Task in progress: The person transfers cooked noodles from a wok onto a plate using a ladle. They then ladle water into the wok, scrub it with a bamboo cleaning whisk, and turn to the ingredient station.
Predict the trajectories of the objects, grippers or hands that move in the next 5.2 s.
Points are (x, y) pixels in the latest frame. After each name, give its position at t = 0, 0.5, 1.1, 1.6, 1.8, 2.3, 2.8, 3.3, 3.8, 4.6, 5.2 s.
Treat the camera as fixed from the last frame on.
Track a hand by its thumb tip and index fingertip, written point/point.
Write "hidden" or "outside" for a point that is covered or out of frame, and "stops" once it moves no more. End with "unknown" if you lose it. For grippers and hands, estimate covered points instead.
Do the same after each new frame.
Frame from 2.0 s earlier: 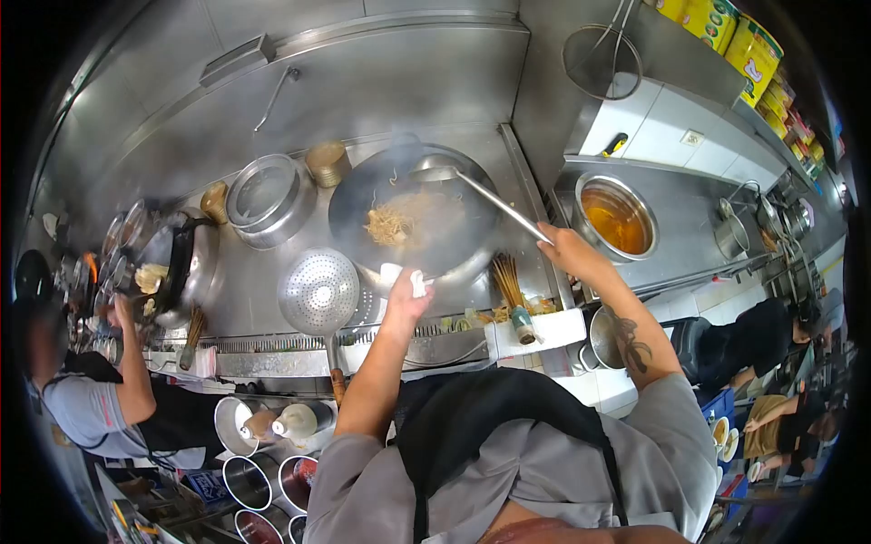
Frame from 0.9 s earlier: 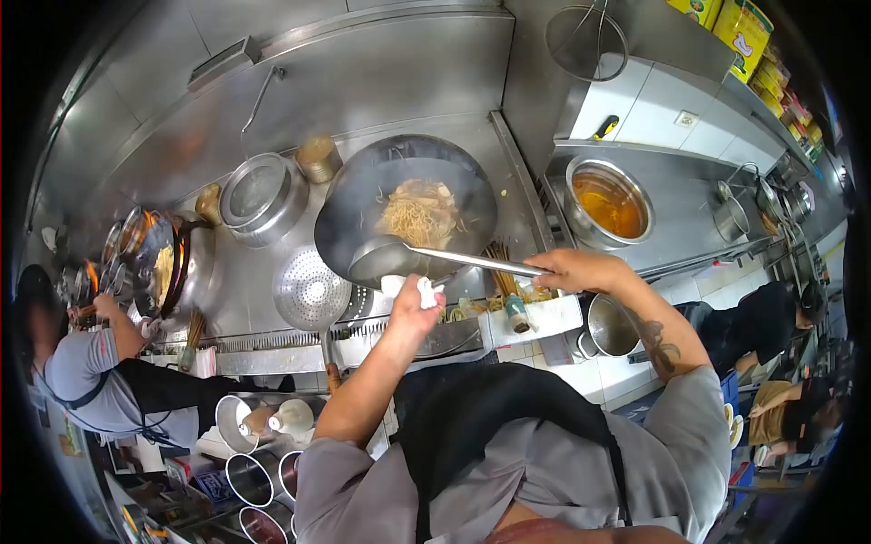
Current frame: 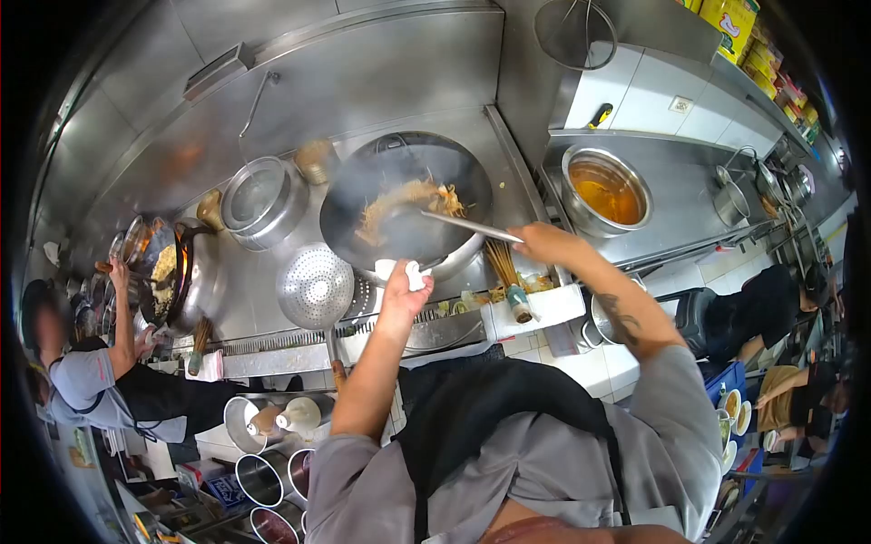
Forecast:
black wok: (406, 207) (397, 196) (393, 195) (395, 196) (396, 211) (405, 214) (400, 209) (408, 229) (397, 220) (393, 221) (410, 232)
steel ladle with wooden handle: (470, 226) (477, 193) (446, 179) (470, 206) (467, 211) (468, 214) (492, 236) (482, 215) (473, 246) (485, 215) (457, 287)
white cloth: (401, 272) (395, 260) (399, 259) (399, 260) (408, 272) (417, 302) (399, 272) (411, 332) (394, 288) (377, 293) (383, 314)
stir-fried noodles: (408, 208) (398, 202) (389, 202) (403, 207) (417, 216) (405, 180) (400, 212) (394, 191) (393, 214) (394, 220) (394, 237)
left hand: (408, 259)/(411, 260) (400, 250)/(403, 252) (407, 249)/(407, 250) (408, 249)/(409, 250) (416, 256)/(417, 255) (425, 291)/(427, 293) (407, 264)/(407, 265) (422, 315)/(425, 316) (404, 271)/(407, 274) (388, 281)/(388, 283) (396, 307)/(398, 309)
right hand: (518, 251)/(512, 235) (498, 225)/(499, 200) (455, 199)/(457, 203) (510, 210)/(494, 198) (519, 223)/(505, 206) (508, 237)/(501, 225) (536, 265)/(524, 246) (525, 241)/(521, 224) (520, 262)/(513, 248) (517, 259)/(517, 235) (467, 296)/(459, 300)

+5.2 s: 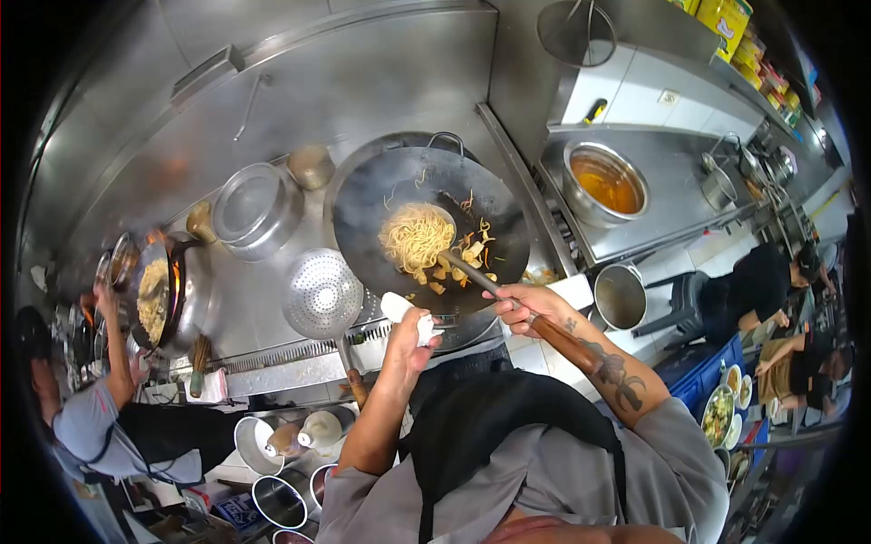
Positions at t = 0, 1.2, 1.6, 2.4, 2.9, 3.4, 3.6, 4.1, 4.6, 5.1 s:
black wok: (431, 231) (551, 248) (569, 278) (599, 479) (649, 474) (647, 472) (640, 478) (631, 486) (628, 480) (638, 470)
steel ladle with wooden handle: (487, 283) (470, 298) (423, 295) outside outside outside outside outside outside (509, 516)
white cloth: (410, 317) (443, 220) (477, 203) (535, 383) (585, 383) (588, 369) (587, 375) (580, 383) (567, 388) (573, 393)
stir-fried noodles: (418, 237) (545, 228) (565, 268) outside outside outside outside stops
left hand: (423, 308)/(424, 311) (452, 227)/(449, 236) (479, 215)/(474, 218) (531, 401)/(530, 402) (580, 402)/(578, 402) (584, 388)/(582, 388) (584, 392)/(581, 393) (579, 401)/(579, 400) (565, 406)/(562, 405) (572, 411)/(569, 410)
right hand: (498, 291)/(490, 296) (460, 292)/(465, 285) (406, 293)/(419, 288) outside outside (404, 532)/(419, 540) (404, 526)/outside (386, 528)/outside (445, 543)/outside (424, 536)/(458, 543)

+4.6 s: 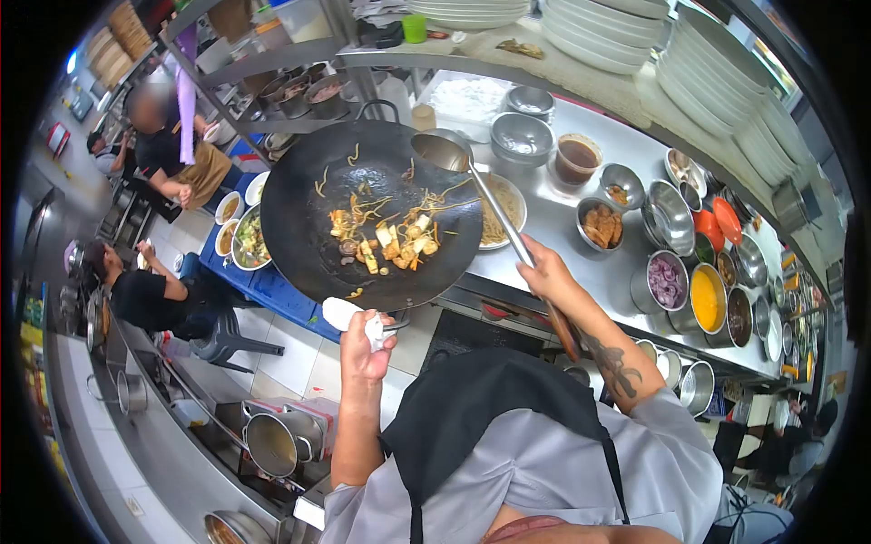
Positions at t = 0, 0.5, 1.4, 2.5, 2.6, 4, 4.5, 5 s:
black wok: (370, 218) (359, 219) (347, 206) (353, 195) (352, 197) (360, 216) (355, 235) (335, 266)
steel ladle with wooden handle: (510, 231) (465, 255) (448, 205) (558, 195) (560, 194) (564, 200) (577, 234) (560, 240)
white cloth: (358, 321) (357, 314) (353, 303) (365, 283) (365, 287) (363, 318) (332, 357) (308, 377)
left hand: (369, 310)/(370, 311) (367, 303)/(368, 304) (362, 288)/(362, 291) (374, 268)/(375, 270) (374, 271)/(375, 274) (373, 302)/(373, 303) (336, 342)/(340, 344) (316, 364)/(318, 364)
right hand: (521, 264)/(520, 231) (533, 278)/(513, 258) (495, 232)/(479, 208) (611, 229)/(599, 204) (613, 226)/(600, 200) (612, 236)/(603, 210) (591, 285)/(593, 262) (578, 294)/(584, 265)

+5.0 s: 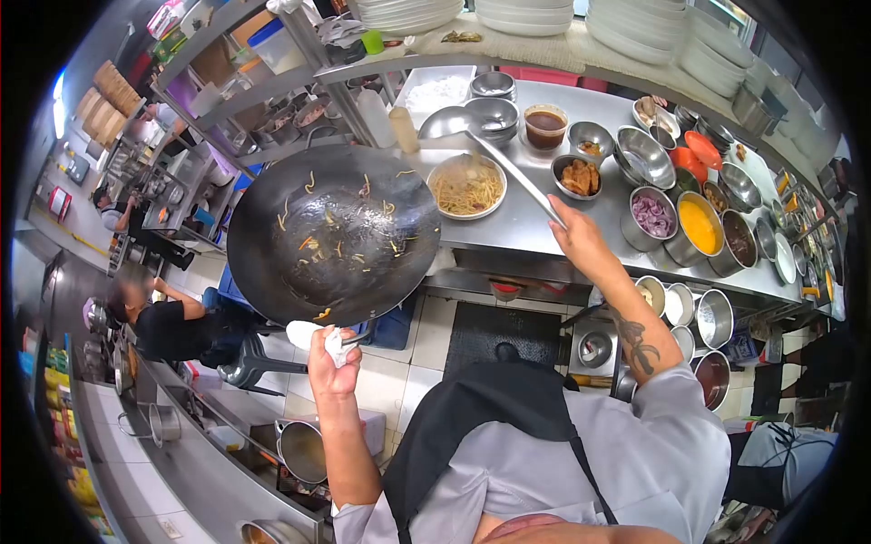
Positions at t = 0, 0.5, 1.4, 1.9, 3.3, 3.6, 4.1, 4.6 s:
black wok: (333, 237) (356, 207) (366, 201) (365, 201) (364, 189) (374, 189) stops
steel ladle with wooden handle: (524, 181) (529, 175) (538, 165) (532, 172) (540, 193) (535, 191) (543, 191) (544, 190)
white cloth: (320, 340) (348, 309) (359, 300) (355, 305) (336, 313) (341, 308) stops
left hand: (326, 326)/(328, 327) (356, 294)/(356, 296) (367, 284)/(367, 285) (361, 289)/(359, 292) (335, 297)/(346, 300) (341, 291)/(349, 296) stops
right hand: (554, 225)/(552, 198) (587, 204)/(565, 179) (596, 190)/(572, 166) (581, 194)/(560, 172) (563, 235)/(554, 218) (549, 222)/(539, 208) (564, 231)/(561, 211) (565, 232)/(565, 212)

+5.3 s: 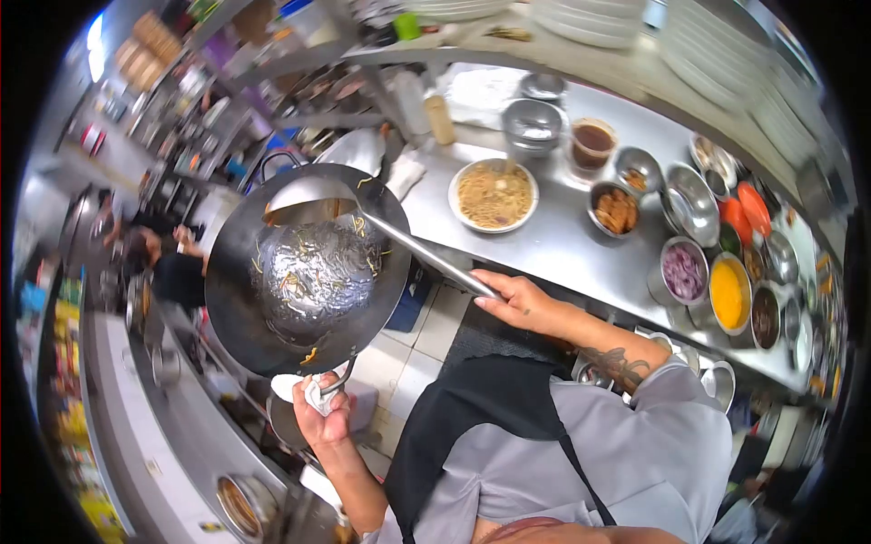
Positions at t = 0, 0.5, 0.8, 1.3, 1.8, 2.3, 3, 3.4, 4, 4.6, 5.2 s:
black wok: (308, 269) (264, 376) (256, 431) (312, 535) outside stops
steel ladle with wooden handle: (422, 253) (320, 288) (287, 332) (270, 453) (260, 531) outside outside outside outside outside (286, 509)
white cloth: (306, 392) (317, 444) (320, 454) (360, 502) (358, 525) (420, 504) (434, 500) (434, 496) (439, 490) stops
left hand: (304, 376)/(314, 377) (308, 430)/(313, 429) (307, 442)/(309, 442) (343, 500)/(346, 498) (345, 529)/(346, 527) (403, 500)/(418, 510) (433, 490)/(449, 513) (435, 485)/(448, 512) (356, 519)/(351, 542) (317, 504)/(323, 506) (323, 505)/(329, 507)
right hand: (481, 303)/(470, 273) (376, 301)/(359, 291) (336, 313)/(320, 313) (308, 390)/(304, 395) (280, 479)/(278, 480) outside outside outside outside (261, 526)/(265, 530) (302, 454)/(295, 461)

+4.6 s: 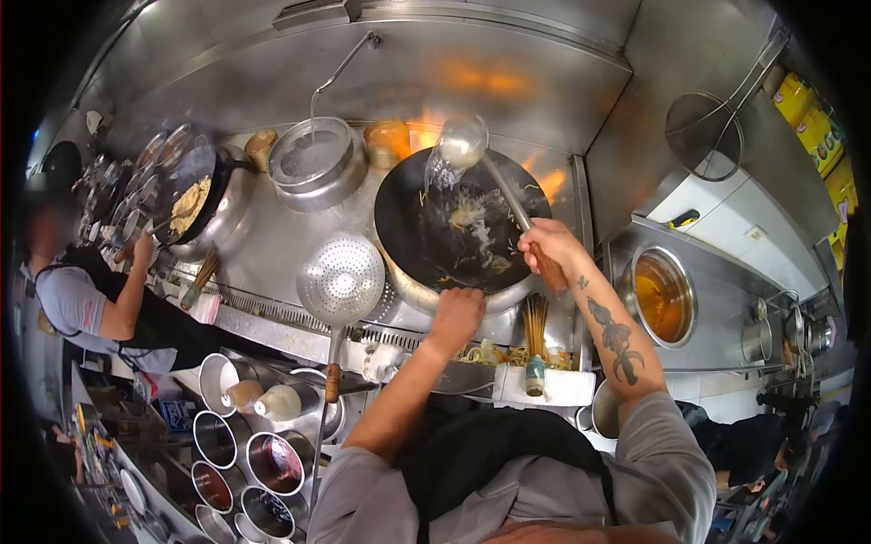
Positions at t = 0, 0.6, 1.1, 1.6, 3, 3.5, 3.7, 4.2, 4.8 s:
steel ladle with wooden handle: (509, 199) (524, 255) (358, 150) (309, 171) (470, 294) (418, 252) (413, 253) (390, 258) (379, 260)
bamboo cleaning whisk: (535, 345) (535, 345) (535, 345) (535, 345) (535, 345) (540, 340) (573, 327) (474, 237) (466, 227)
left hand: (486, 302)/(478, 303) (480, 304)/(472, 305) (374, 346)/(368, 330) (332, 389)/(322, 378) (442, 297)/(468, 302) (368, 315)/(381, 282) (364, 291)/(374, 275) (339, 275)/(343, 265) (337, 282)/(342, 273)
right hand: (524, 236)/(520, 233) (536, 337)/(541, 321) (369, 182)/(372, 184) (317, 159)/(313, 164) (500, 339)/(489, 336) (530, 356)/(541, 354) (582, 331)/(569, 332) (502, 256)/(507, 245) (492, 246)/(496, 241)

